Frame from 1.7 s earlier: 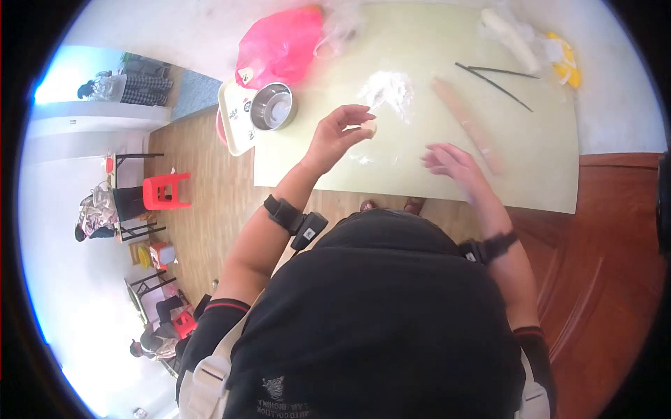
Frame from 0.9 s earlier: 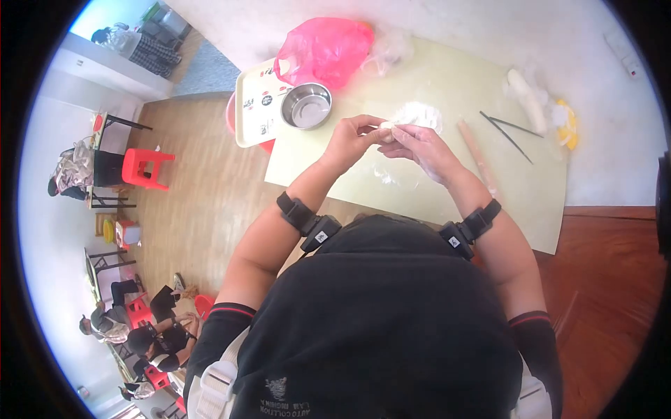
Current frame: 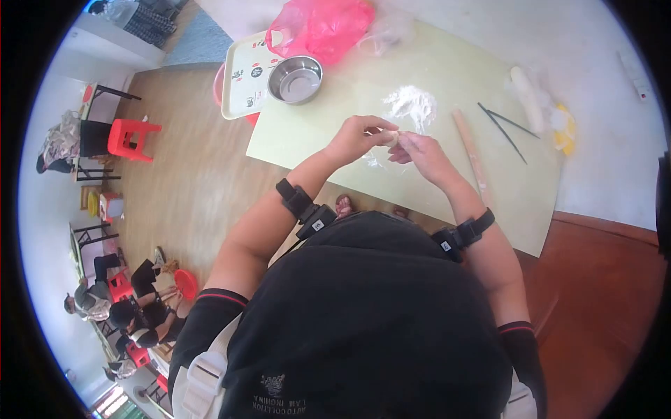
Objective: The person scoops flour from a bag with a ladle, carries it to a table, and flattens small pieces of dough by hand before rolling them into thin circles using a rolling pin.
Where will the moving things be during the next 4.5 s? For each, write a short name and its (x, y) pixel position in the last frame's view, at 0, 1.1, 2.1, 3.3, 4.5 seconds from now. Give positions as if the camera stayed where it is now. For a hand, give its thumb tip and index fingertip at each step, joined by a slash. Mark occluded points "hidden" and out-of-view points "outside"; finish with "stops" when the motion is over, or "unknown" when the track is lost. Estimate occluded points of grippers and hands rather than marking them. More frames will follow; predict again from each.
wooden rolling pin: (472, 156) (470, 147) (411, 147) (415, 133) (412, 152)
left hand: (390, 138)/(392, 130) (399, 143)/(393, 139) (390, 116)/(387, 98) (395, 95)/(388, 74) (386, 141)/(380, 122)
right hand: (401, 138)/(392, 139) (475, 162)/(481, 149) (419, 157)/(406, 141) (415, 117)/(423, 97) (404, 172)/(411, 143)

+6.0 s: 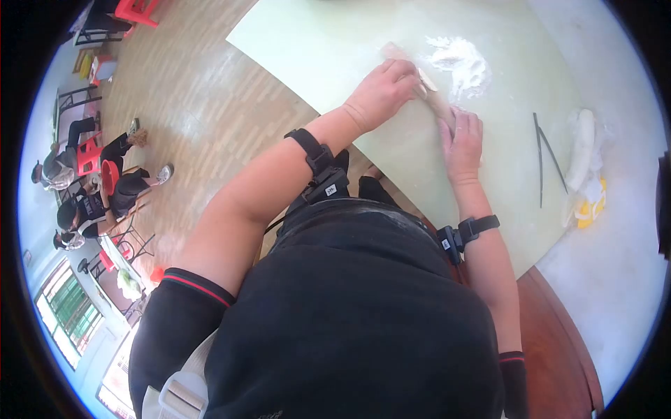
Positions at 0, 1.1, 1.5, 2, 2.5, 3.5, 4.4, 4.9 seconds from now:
small piece of dough: (425, 81) (424, 83) (425, 76) (428, 80) (431, 84) (412, 101) (400, 92) (391, 102)
wooden rolling pin: (437, 103) (442, 84) (445, 74) (495, 98) (498, 96) (434, 119) (441, 107) (452, 112)
left hand: (411, 96)/(418, 83) (405, 111)/(418, 95) (406, 113)/(422, 91) (415, 94)/(421, 73) (422, 76)/(418, 65) (377, 122)/(398, 104) (379, 113)/(397, 98) (441, 70)/(450, 48)
right hand: (441, 123)/(452, 108) (448, 108)/(459, 92) (458, 93)/(464, 77) (494, 111)/(498, 102) (491, 118)/(505, 101) (424, 109)/(441, 90) (443, 97)/(462, 79) (470, 103)/(488, 89)

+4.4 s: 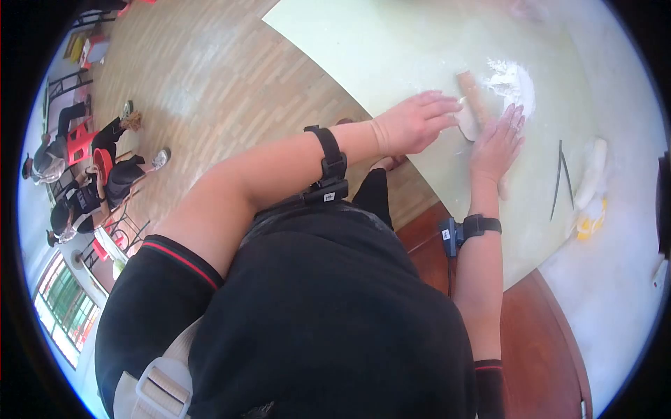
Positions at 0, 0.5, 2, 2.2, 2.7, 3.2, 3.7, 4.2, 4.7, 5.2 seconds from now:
small piece of dough: (468, 119) (466, 135) (466, 135) (466, 135) (466, 135) (466, 135) (472, 130) (482, 131) (508, 151) (502, 155)
wooden rolling pin: (488, 129) (492, 131) (481, 139) (478, 141) (482, 136) (463, 149) (515, 165) (514, 184) stops
left hand: (433, 130)/(457, 120) (495, 93)/(504, 72) (493, 89)/(505, 61) (492, 87)/(503, 58) (480, 93)/(496, 70) (426, 77)/(438, 44) (449, 109)/(446, 96) (458, 105)/(461, 98) (485, 130)/(495, 130) (498, 134)/(504, 135)
right hand: (491, 120)/(511, 105) (507, 122)/(525, 111) (515, 117)/(540, 110) (514, 115)/(538, 108) (491, 119)/(515, 109) (455, 152)/(478, 137) (506, 178)/(518, 176) (509, 185)/(521, 181) stops

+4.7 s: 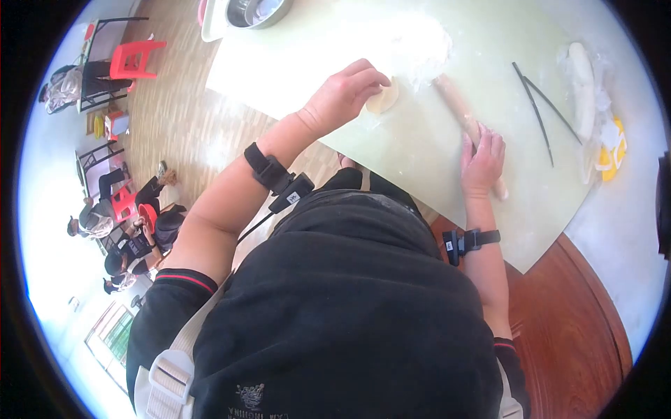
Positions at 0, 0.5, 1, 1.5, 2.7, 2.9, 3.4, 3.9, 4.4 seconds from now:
small piece of dough: (382, 95) (384, 101) (378, 92) (372, 85) stops
wooden rolling pin: (474, 131) (475, 131) (440, 117) (403, 99) (412, 101) (402, 110) (411, 121) (419, 116) (393, 101)
left hand: (376, 89)/(384, 84) (388, 85)/(398, 83) (355, 126)/(366, 110) (364, 96)/(363, 63) (369, 85)/(368, 54) (360, 114)/(361, 80) (336, 99)/(340, 69) (346, 68)/(361, 50) (411, 59)/(434, 54)
right hand: (467, 137)/(479, 124) (468, 136)/(480, 124) (439, 127)/(446, 110) (404, 104)/(415, 75) (406, 96)/(421, 67) unknown

